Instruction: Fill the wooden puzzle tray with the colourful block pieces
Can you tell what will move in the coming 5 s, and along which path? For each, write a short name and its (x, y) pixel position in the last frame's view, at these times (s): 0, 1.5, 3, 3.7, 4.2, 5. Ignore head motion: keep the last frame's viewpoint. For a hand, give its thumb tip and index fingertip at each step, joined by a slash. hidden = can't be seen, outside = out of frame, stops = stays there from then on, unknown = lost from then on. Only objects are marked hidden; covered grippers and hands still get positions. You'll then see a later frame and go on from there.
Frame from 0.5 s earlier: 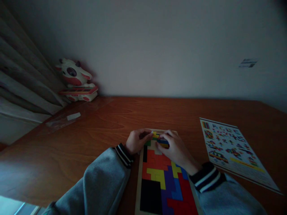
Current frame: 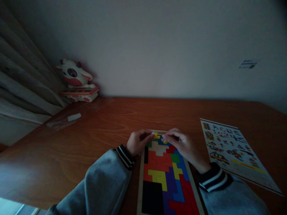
blue stepped puzzle piece: hidden hidden (156, 130) (159, 134) (156, 136) (149, 126)
yellow branched puzzle piece: (156, 136) (157, 137) (153, 134) (156, 139) (157, 141) (149, 130)
left hand: (154, 136)/(154, 135) (156, 140)/(156, 138) (153, 135)/(152, 134) (156, 141)/(158, 138) (157, 142)/(157, 139) (148, 129)/(147, 130)
right hand: (164, 136)/(163, 137) (167, 133)/(163, 134) (169, 135)/(165, 135) (163, 139)/(161, 136) (162, 143)/(159, 136) (172, 138)/(173, 134)

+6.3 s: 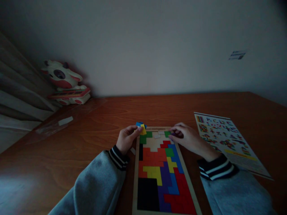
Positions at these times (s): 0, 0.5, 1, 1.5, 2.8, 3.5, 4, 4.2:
green puzzle piece: (168, 134) (168, 134) (168, 134) (168, 134) (168, 134) (168, 134) (158, 142) (154, 143)
small white puzzle piece: (161, 133) (161, 133) hidden hidden hidden (169, 128) hidden hidden
small white puzzle piece: (157, 136) (157, 136) (157, 135) (161, 132) (163, 126) (161, 128) stops
right hand: (171, 136)/(170, 133) (175, 131)/(174, 130) (157, 137)/(158, 132) (161, 132)/(160, 132) (164, 127)/(163, 128) (167, 132)/(168, 125) (156, 138)/(159, 127) (153, 139)/(156, 129)

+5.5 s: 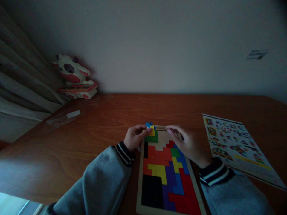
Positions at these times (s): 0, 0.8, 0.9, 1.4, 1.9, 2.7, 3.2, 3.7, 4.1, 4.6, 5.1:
small red puzzle piece: (170, 145) (170, 145) (170, 145) hidden hidden (168, 139) (172, 133) (186, 129) stops
blue stepped puzzle piece: (151, 126) (157, 131) (160, 128) (155, 145) stops
blue long puzzle piece: (148, 125) (149, 124) (149, 123) (149, 123) (150, 124) (151, 124) (151, 124) (148, 123) (149, 126) (148, 126) (140, 123)
yellow branched puzzle piece: (152, 131) (155, 137) (155, 136) (151, 130) (152, 130) (152, 131) (153, 131) (151, 129) (154, 132) (164, 131) (169, 128)
yellow puzzle piece: hidden hidden hidden hidden hidden hidden hidden hidden hidden (151, 135) (140, 130)
left hand: (151, 129)/(150, 131) (156, 137)/(158, 135) (155, 135)/(157, 132) (151, 129)/(150, 128) (152, 130)/(151, 129) (153, 130)/(152, 129) (153, 130)/(151, 129) (149, 127)/(148, 128) (154, 132)/(150, 130) (150, 129)/(149, 129) (140, 125)/(139, 124)
right hand: (170, 132)/(166, 129) (162, 135)/(160, 133) (167, 132)/(164, 130) (157, 144)/(157, 144) (156, 145)/(158, 141) (168, 138)/(170, 136) (172, 132)/(168, 133) (188, 126)/(188, 130) (164, 139)/(162, 135) (165, 135)/(165, 136) (173, 131)/(169, 129)

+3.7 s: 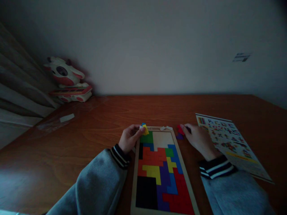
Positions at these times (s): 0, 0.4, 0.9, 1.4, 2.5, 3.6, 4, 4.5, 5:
blue long puzzle piece: (143, 124) (144, 128) (143, 127) (136, 124) (135, 123) (135, 123) (135, 123) (136, 123) (144, 129)
yellow branched puzzle piece: (146, 130) (148, 133) (158, 132) (163, 129) (163, 131) (156, 145) stops
yellow puzzle piece: hidden hidden (146, 136) (136, 132) (135, 129) (136, 129) (136, 130) (137, 131) (146, 137)
left hand: (144, 128)/(144, 129) (149, 133)/(145, 132) (145, 131)/(144, 131) (136, 126)/(135, 126) (135, 125)/(134, 125) (135, 126)/(135, 125) (135, 126)/(135, 125) (136, 126)/(135, 125) (146, 133)/(145, 133)
right hand: (182, 126)/(183, 130) (158, 140)/(157, 136) (159, 136)/(160, 137) (167, 132)/(164, 129) (165, 133)/(165, 129) (157, 145)/(155, 141) (164, 134)/(161, 133) (161, 140)/(156, 138) (157, 141)/(155, 135)

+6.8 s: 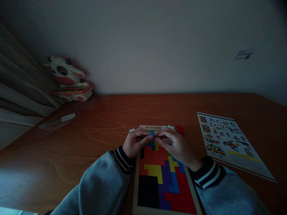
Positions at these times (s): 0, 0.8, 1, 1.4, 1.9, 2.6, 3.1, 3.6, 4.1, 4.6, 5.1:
small red puzzle piece: (180, 130) (180, 130) (180, 130) (180, 130) (180, 130) (180, 130) (184, 127) (174, 127) (164, 129) (168, 126) (169, 134)
blue long puzzle piece: (152, 134) (165, 127) (165, 130) (165, 137) (164, 141) (167, 144) stops
left hand: (153, 138)/(153, 137) (150, 134)/(150, 132) (150, 134)/(151, 133) (150, 134)/(150, 133) (150, 135)/(150, 134) (139, 130)/(141, 128) (136, 133)/(139, 129) (135, 132)/(138, 129) (140, 134)/(143, 131) (141, 135)/(145, 133) (141, 136)/(144, 134)
right hand: (157, 139)/(156, 138) (169, 132)/(168, 132) (168, 133)/(165, 128) (166, 135)/(168, 139) (165, 139)/(164, 134) (180, 127)/(180, 124) (182, 126)/(180, 127) (177, 127)/(174, 123) (169, 131)/(167, 127) (170, 130)/(168, 122) (172, 134)/(169, 133)

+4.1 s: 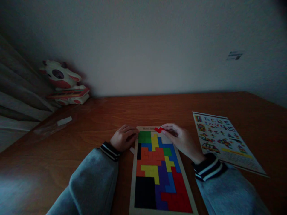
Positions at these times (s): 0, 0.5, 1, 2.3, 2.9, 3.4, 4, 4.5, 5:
purple puzzle piece: (177, 134) (177, 134) (177, 134) (177, 134) (177, 134) (179, 131) (181, 124) (169, 124) (161, 129)
small red puzzle piece: (159, 130) (162, 126) (165, 134) (159, 134) (160, 135) stops
left hand: (136, 135)/(140, 133) (137, 137)/(141, 134) (137, 138)/(141, 135) (144, 144)/(148, 138) (149, 152)/(153, 145) (147, 146)/(150, 141) (135, 130)/(137, 129) (141, 140)/(145, 137) (143, 140)/(146, 138)
right hand: (164, 132)/(163, 128) (166, 130)/(164, 123) (168, 135)/(165, 133) (162, 137)/(159, 134) (159, 144)/(153, 143) (177, 129)/(175, 126) (184, 124)/(181, 124) (173, 125)/(170, 121) (163, 128)/(160, 126)

